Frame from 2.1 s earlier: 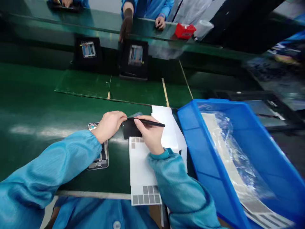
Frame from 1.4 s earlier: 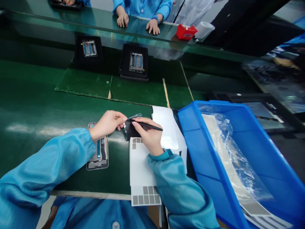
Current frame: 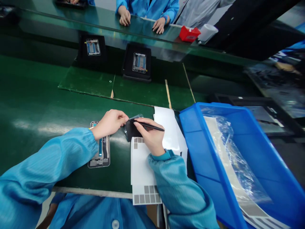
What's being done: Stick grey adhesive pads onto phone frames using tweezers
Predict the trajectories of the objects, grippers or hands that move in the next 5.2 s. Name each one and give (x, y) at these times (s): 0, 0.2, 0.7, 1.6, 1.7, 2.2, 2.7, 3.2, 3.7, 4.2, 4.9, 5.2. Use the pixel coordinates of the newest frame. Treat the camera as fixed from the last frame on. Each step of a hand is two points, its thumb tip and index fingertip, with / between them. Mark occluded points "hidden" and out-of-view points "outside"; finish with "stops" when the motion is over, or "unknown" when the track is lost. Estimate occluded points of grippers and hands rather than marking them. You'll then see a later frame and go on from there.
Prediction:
black tweezers: (148, 125) (147, 126) (152, 123) (112, 128) (112, 128) (112, 128) (114, 128) (163, 147) (151, 150) (151, 150) (159, 153) (149, 152)
grey adhesive pad: hidden hidden hidden hidden hidden hidden hidden (133, 147) (133, 147) (133, 145) (133, 151) (122, 151)
left hand: (127, 119)/(128, 123) (127, 119)/(128, 123) (112, 115)/(115, 110) (91, 136)/(96, 129) (92, 136)/(96, 129) (92, 136)/(95, 129) (91, 138)/(98, 129) (114, 143)/(118, 135) (129, 147)/(132, 141) (130, 148)/(132, 141) (130, 147)/(133, 143) (121, 146)/(121, 149)
right hand: (135, 122)/(136, 120) (135, 123)/(136, 120) (139, 120)/(141, 118) (101, 126)/(104, 127) (101, 127)/(103, 127) (101, 127)/(103, 127) (103, 126)/(105, 126) (148, 143)/(150, 141) (140, 148)/(140, 144) (140, 147)/(140, 143) (143, 150)/(145, 147) (133, 151)/(134, 147)

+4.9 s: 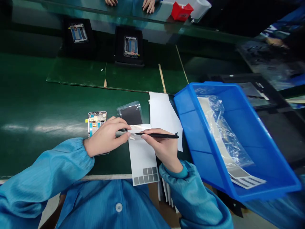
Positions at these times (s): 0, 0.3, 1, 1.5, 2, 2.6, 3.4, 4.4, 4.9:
black tweezers: (156, 135) (147, 135) (123, 126) (112, 119) (111, 119) (111, 119) (111, 119) (115, 117) (116, 117)
grey adhesive pad: (132, 136) (121, 137) (104, 131) (98, 125) stops
left hand: (128, 133)/(132, 129) (120, 132)/(120, 136) (93, 156)/(95, 144) (94, 143)/(95, 138) (90, 135)/(91, 126) (90, 135)/(91, 126) (92, 137)/(94, 124) (93, 135)/(99, 123) (94, 138)/(96, 124)
right hand: (142, 134)/(143, 131) (131, 135)/(133, 132) (110, 128)/(112, 126) (100, 121)/(103, 121) (100, 121)/(102, 121) (100, 121)/(102, 121) (100, 121)/(102, 121) (102, 119)/(105, 118) (102, 119)/(105, 119)

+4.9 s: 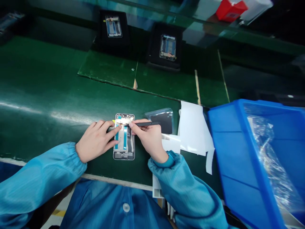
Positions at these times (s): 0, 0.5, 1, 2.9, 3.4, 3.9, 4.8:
black tweezers: (144, 123) (144, 123) (145, 122) (217, 126) (198, 79) (193, 98) (180, 161)
phone frame with blue strips: (168, 48) (168, 48) (168, 48) (168, 48) (162, 60) (150, 70) (112, 117)
black tray: (166, 46) (166, 46) (166, 46) hidden (161, 59) (153, 71) (125, 131)
black tray: hidden hidden hidden hidden (158, 75) (150, 85) (121, 141)
left hand: (117, 140)/(120, 127) (117, 138)/(121, 125) (115, 134)/(117, 122) unknown
right hand: (130, 123)/(131, 123) (131, 123)/(131, 123) (134, 122)/(132, 121) (210, 117)/(199, 119) (189, 75)/(181, 77) unknown

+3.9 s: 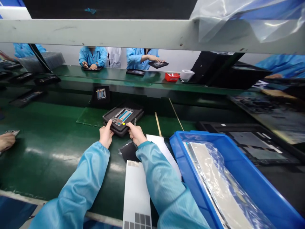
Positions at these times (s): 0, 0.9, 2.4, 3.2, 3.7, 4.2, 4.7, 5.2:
black tweezers: (145, 133) (128, 176) outside outside (168, 217) (146, 197) (137, 191) (116, 157)
phone frame with blue strips: (122, 116) (91, 148) (96, 160) stops
black tray: (123, 117) (98, 158) (96, 168) stops
black tray: (122, 126) (96, 166) (95, 169) stops
grey adhesive pad: hidden hidden (140, 216) (140, 216) (140, 210) (124, 192) (118, 189) (102, 160)
left hand: (111, 120)/(113, 121) (86, 135)/(95, 130) (136, 205)/(139, 198) (137, 205)/(139, 199) (139, 192)/(139, 194) (122, 189)/(122, 194) (115, 183)/(116, 186) (96, 184)/(97, 178)

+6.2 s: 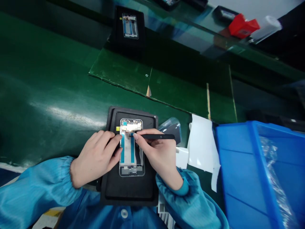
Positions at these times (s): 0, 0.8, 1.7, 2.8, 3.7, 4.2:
black tweezers: (153, 136) (153, 137) (160, 137) (223, 138) (224, 148) (223, 147)
clear film with black adhesive strips: (171, 130) (171, 130) (171, 130) (174, 134) (184, 139) (185, 139)
left hand: (119, 148)/(121, 137) (119, 148)/(121, 137) (120, 148)/(129, 134) (176, 130)/(171, 121) (187, 128)/(180, 129) (186, 127)/(178, 128)
right hand: (135, 134)/(137, 134) (135, 134)/(137, 134) (142, 134)/(143, 133) (209, 130)/(206, 127) (207, 138)/(210, 136) (206, 137)/(209, 137)

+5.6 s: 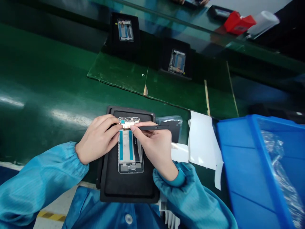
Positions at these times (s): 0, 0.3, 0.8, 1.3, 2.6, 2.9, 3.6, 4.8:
black tweezers: (149, 127) (149, 127) (148, 127) (148, 127) (216, 166) (228, 135) (216, 140) (207, 140)
phone frame with blue strips: (131, 145) (131, 145) (131, 145) (131, 145) (76, 110) (72, 108) (40, 97) hidden
black tray: (130, 155) (130, 155) (130, 155) (130, 155) (74, 122) (70, 119) (45, 101) hidden
clear film with black adhesive strips: (170, 127) (170, 127) (170, 127) (170, 127) (170, 127) (170, 127) (172, 133) (176, 134)
grey adhesive pad: (126, 134) (126, 134) (126, 134) (126, 134) (74, 96) hidden hidden hidden
left hand: (118, 133)/(123, 127) (118, 133)/(123, 127) (118, 133)/(123, 127) (118, 134)/(124, 128) (54, 104)/(49, 109) unknown
right hand: (131, 126)/(133, 127) (132, 125)/(133, 127) (132, 126)/(133, 128) (132, 126)/(132, 127) (195, 161)/(189, 153) (212, 130)/(204, 123) (200, 133)/(198, 129) (187, 133)/(190, 130)

